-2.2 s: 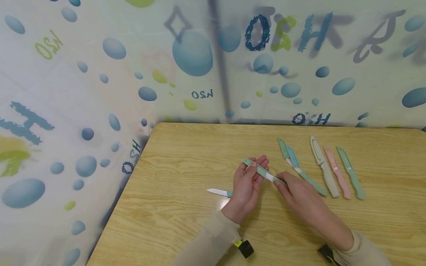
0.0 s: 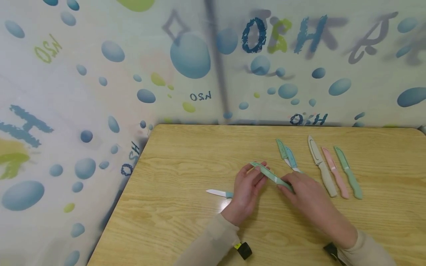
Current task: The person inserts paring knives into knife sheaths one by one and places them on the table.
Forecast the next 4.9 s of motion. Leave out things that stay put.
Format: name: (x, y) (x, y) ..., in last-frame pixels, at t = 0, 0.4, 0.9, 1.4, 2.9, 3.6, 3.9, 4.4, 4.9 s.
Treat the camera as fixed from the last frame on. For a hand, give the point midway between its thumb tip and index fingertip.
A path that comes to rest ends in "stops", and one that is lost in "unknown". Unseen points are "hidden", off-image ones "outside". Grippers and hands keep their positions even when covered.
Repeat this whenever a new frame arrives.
green paring knife: (280, 182) (294, 180) (322, 174) (353, 170) (363, 171) stops
green knife sheath: (264, 170) (278, 167) (307, 158) (340, 152) (352, 154) stops
left hand: (255, 165) (246, 162) (235, 162) (229, 161) (218, 159) (226, 158) (251, 154) (282, 156) (292, 159)
right hand: (277, 185) (290, 182) (318, 176) (350, 173) (360, 180) (364, 169) (359, 171) (346, 172) (341, 174)

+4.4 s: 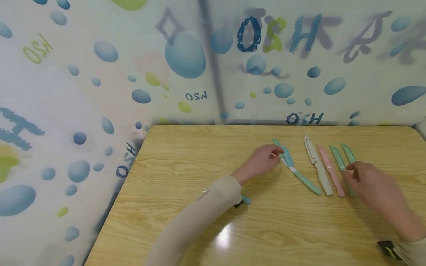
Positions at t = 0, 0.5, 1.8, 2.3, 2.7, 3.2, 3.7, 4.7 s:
blue paring knife: (244, 199) (244, 199) (244, 199) (244, 199) (244, 199) (244, 199) (244, 199) (218, 195)
blue knife sheath: (288, 157) hidden (270, 152) (246, 148) (232, 154) (214, 157) (203, 160) (198, 160)
left hand: (278, 155) (288, 158) (264, 153) (248, 153) (235, 152) (214, 151) (203, 154) (197, 153)
right hand: (342, 171) (337, 173) (333, 173) (323, 173) (309, 173) (280, 176) (249, 187) (227, 198)

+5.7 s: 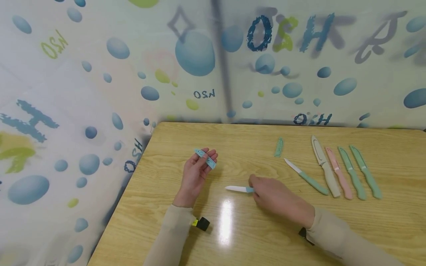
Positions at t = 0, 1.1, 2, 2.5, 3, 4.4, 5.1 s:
blue paring knife: (249, 190) (281, 187) (282, 194) (281, 195) (283, 196) (278, 192) (279, 190)
blue knife sheath: (206, 159) (224, 164) (243, 168) (245, 170) (250, 171) (253, 171) (256, 172)
left hand: (204, 152) (223, 158) (241, 162) (245, 164) (249, 167) (253, 167) (257, 167)
right hand: (250, 191) (273, 189) (274, 194) (273, 194) (273, 196) (270, 195) (270, 192)

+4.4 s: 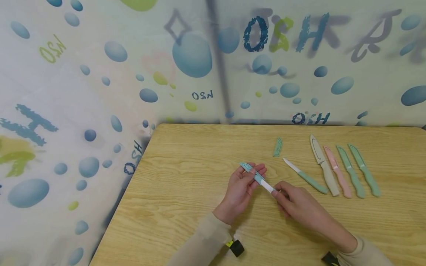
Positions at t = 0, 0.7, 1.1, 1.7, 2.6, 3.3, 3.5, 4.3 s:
blue paring knife: (274, 191) (273, 189) (273, 188) (273, 185) (273, 184) (272, 183) (275, 182) (317, 171)
blue knife sheath: (252, 171) (255, 172) (255, 171) (258, 172) (259, 172) (256, 172) (259, 171) (302, 155)
left hand: (252, 167) (255, 167) (256, 167) (257, 166) (259, 167) (257, 167) (257, 166) (234, 161)
right hand: (269, 194) (269, 192) (268, 191) (267, 188) (268, 185) (269, 186) (272, 186) (313, 173)

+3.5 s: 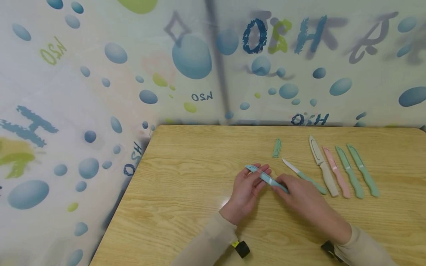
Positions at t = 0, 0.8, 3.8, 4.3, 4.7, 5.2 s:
blue paring knife: (274, 183) (316, 171) hidden (378, 170) stops
blue knife sheath: (258, 172) (301, 156) hidden (367, 155) stops
left hand: (257, 167) (234, 162) (215, 161) (234, 148) (249, 140) (265, 139)
right hand: (271, 186) (312, 173) unknown

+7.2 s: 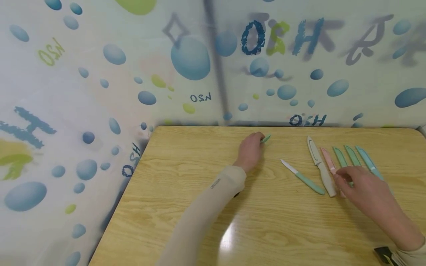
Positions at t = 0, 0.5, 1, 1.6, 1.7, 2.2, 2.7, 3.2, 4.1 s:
green paring knife with curved handle: (302, 177) (302, 177) (302, 177) (301, 176) (301, 176) (302, 175) (300, 176) (294, 178) (284, 186)
green knife sheath: (265, 140) (260, 137) (253, 146) (248, 154) (248, 155) (244, 159) (244, 161) (244, 163) (247, 165)
left hand: (260, 141) (259, 138) (255, 142) (249, 149) (248, 150) (243, 153) (242, 155) (242, 156) (244, 160)
right hand: (331, 176) (320, 176) (303, 175) (299, 176) (299, 177) (299, 178) (296, 176) (288, 179) (279, 188)

